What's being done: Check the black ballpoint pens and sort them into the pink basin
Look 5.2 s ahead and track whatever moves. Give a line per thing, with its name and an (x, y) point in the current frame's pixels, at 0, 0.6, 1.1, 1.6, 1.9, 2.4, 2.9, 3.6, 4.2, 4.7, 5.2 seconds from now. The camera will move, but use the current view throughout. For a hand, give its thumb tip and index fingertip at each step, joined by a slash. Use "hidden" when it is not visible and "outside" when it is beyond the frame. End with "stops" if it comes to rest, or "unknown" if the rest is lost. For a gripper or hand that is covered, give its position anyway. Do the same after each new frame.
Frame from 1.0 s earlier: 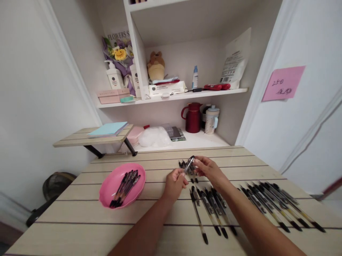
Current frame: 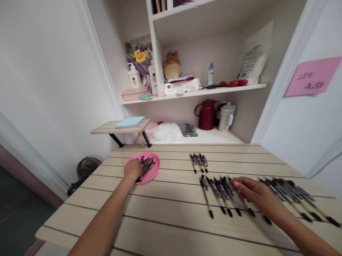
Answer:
black ballpoint pen: (204, 164) (204, 164) (202, 161) (181, 165) (180, 164) (188, 166) (200, 170) stops
small metal pen tip: hidden hidden hidden hidden hidden hidden (212, 160) (208, 165) stops
left hand: (143, 165)/(141, 166) (194, 174)/(197, 175) (194, 177)/(196, 177) (183, 163)/(185, 166) (182, 163)/(184, 166) (190, 167)/(192, 172) (199, 176)/(200, 182) stops
right hand: (234, 184)/(233, 188) (212, 165)/(212, 168) (207, 166)/(209, 169) (199, 167)/(201, 171) (207, 162)/(210, 160) (217, 163)/(214, 162) (213, 160)/(214, 160) (208, 164)/(207, 164) (209, 164)/(208, 163) (209, 165)/(209, 166) (209, 165)/(210, 168)

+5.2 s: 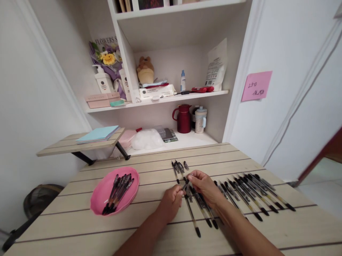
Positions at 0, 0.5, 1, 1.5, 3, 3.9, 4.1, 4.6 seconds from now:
black ballpoint pen: (184, 186) (184, 185) (181, 183) (176, 178) (179, 182) (158, 173) (126, 180) (114, 188)
clear and black pen cap: (186, 166) (186, 166) (186, 166) (185, 163) (185, 172) (164, 163) (130, 170) hidden
small metal pen tip: (189, 179) (189, 179) (186, 173) (180, 167) hidden hidden hidden hidden
left hand: (183, 192)/(185, 199) (183, 192)/(184, 199) (181, 189)/(184, 192) (176, 184)/(180, 185) (179, 189)/(183, 191) (157, 178)/(158, 179) (127, 183)/(128, 189) (121, 193)/(118, 194)
right hand: (190, 176)/(191, 178) (190, 177)/(190, 177) (196, 169)/(195, 167) (186, 165)/(185, 162) (183, 174)/(184, 173) (196, 188)/(195, 190) (198, 190)/(198, 191) (200, 191)/(199, 193)

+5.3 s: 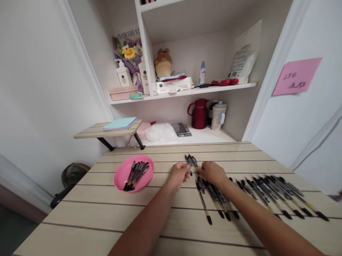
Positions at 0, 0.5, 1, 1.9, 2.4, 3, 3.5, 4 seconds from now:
black ballpoint pen: (193, 164) (185, 161) (179, 166) (195, 168) (198, 169) stops
small metal pen tip: hidden hidden hidden (210, 159) (206, 162) (205, 163) stops
left hand: (191, 166)/(190, 170) (183, 162)/(185, 165) (180, 162)/(183, 165) (194, 173)/(197, 177) (196, 174)/(199, 179) stops
right hand: (200, 168)/(203, 171) (191, 169)/(194, 173) (200, 164)/(200, 158) (212, 159)/(211, 158) (208, 161)/(207, 161) (205, 163)/(205, 163) stops

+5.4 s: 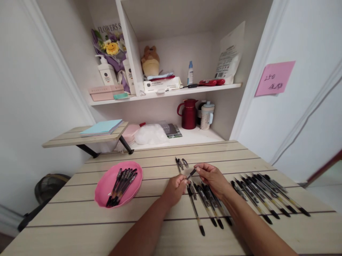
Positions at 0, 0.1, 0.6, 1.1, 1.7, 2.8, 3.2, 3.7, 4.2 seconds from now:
black ballpoint pen: (189, 176) (189, 175) (176, 168) (183, 169) (189, 174) (187, 176) (174, 165) (122, 176) hidden
clear and black pen cap: (185, 163) (185, 163) (185, 163) (195, 159) (205, 161) (194, 169) (180, 158) (126, 170) hidden
small metal pen tip: (196, 169) (195, 168) (177, 156) (189, 161) (197, 166) hidden hidden hidden hidden
left hand: (187, 181)/(190, 186) (187, 181)/(190, 186) (176, 169)/(179, 173) (182, 174)/(185, 178) (187, 179)/(190, 183) (185, 181)/(188, 184) (171, 170)/(172, 170) (120, 182)/(121, 186) (137, 173)/(138, 172)
right hand: (196, 169)/(195, 168) (196, 169)/(195, 168) (191, 160)/(192, 162) (195, 163)/(199, 164) (202, 163)/(201, 160) (191, 171)/(190, 171) (199, 176)/(198, 175) (199, 179)/(199, 180) (180, 174)/(184, 176)

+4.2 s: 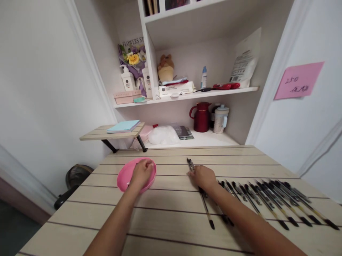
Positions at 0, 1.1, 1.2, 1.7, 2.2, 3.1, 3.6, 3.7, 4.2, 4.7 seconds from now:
black ballpoint pen: (190, 167) (179, 171) (182, 170) (194, 176) stops
small metal pen tip: hidden hidden hidden (202, 165) (199, 169) stops
left hand: (153, 166)/(154, 166) (182, 169)/(185, 174) (185, 172)/(188, 177) (195, 181)/(200, 185) (195, 182)/(199, 186) stops
right hand: (192, 172)/(196, 174) (200, 168)/(197, 164) (202, 169)/(199, 166) (203, 166)/(203, 164) (200, 168)/(201, 164) (199, 170)/(197, 169) (198, 171)/(200, 174) stops

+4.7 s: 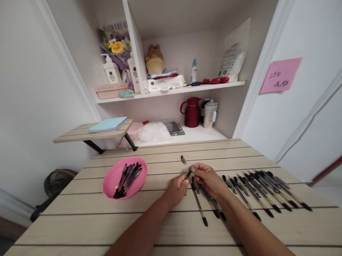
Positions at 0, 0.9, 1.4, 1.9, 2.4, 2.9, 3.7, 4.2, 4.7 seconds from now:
black ballpoint pen: (187, 176) (187, 176) (178, 169) (177, 168) (186, 172) (187, 173) (184, 175) (171, 164) (124, 173)
clear and black pen cap: (183, 159) (183, 159) (183, 159) (182, 157) (199, 158) (195, 162) (188, 166) (177, 157) (128, 167)
small metal pen tip: (191, 170) (191, 169) (180, 160) (179, 159) (192, 164) hidden hidden hidden hidden
left hand: (189, 181)/(191, 186) (189, 181)/(190, 187) (181, 173)/(184, 176) (178, 171)/(181, 176) (185, 177)/(191, 180) (186, 177)/(191, 181) (185, 178)/(188, 183) (169, 168)/(172, 168) (125, 175)/(125, 175)
right hand: (191, 169)/(192, 170) (191, 170)/(190, 170) (191, 161)/(190, 161) (182, 158)/(184, 158) (196, 159)/(196, 155) (192, 164)/(191, 162) (184, 171)/(187, 174) (206, 187)/(203, 183) (250, 237)/(246, 233)

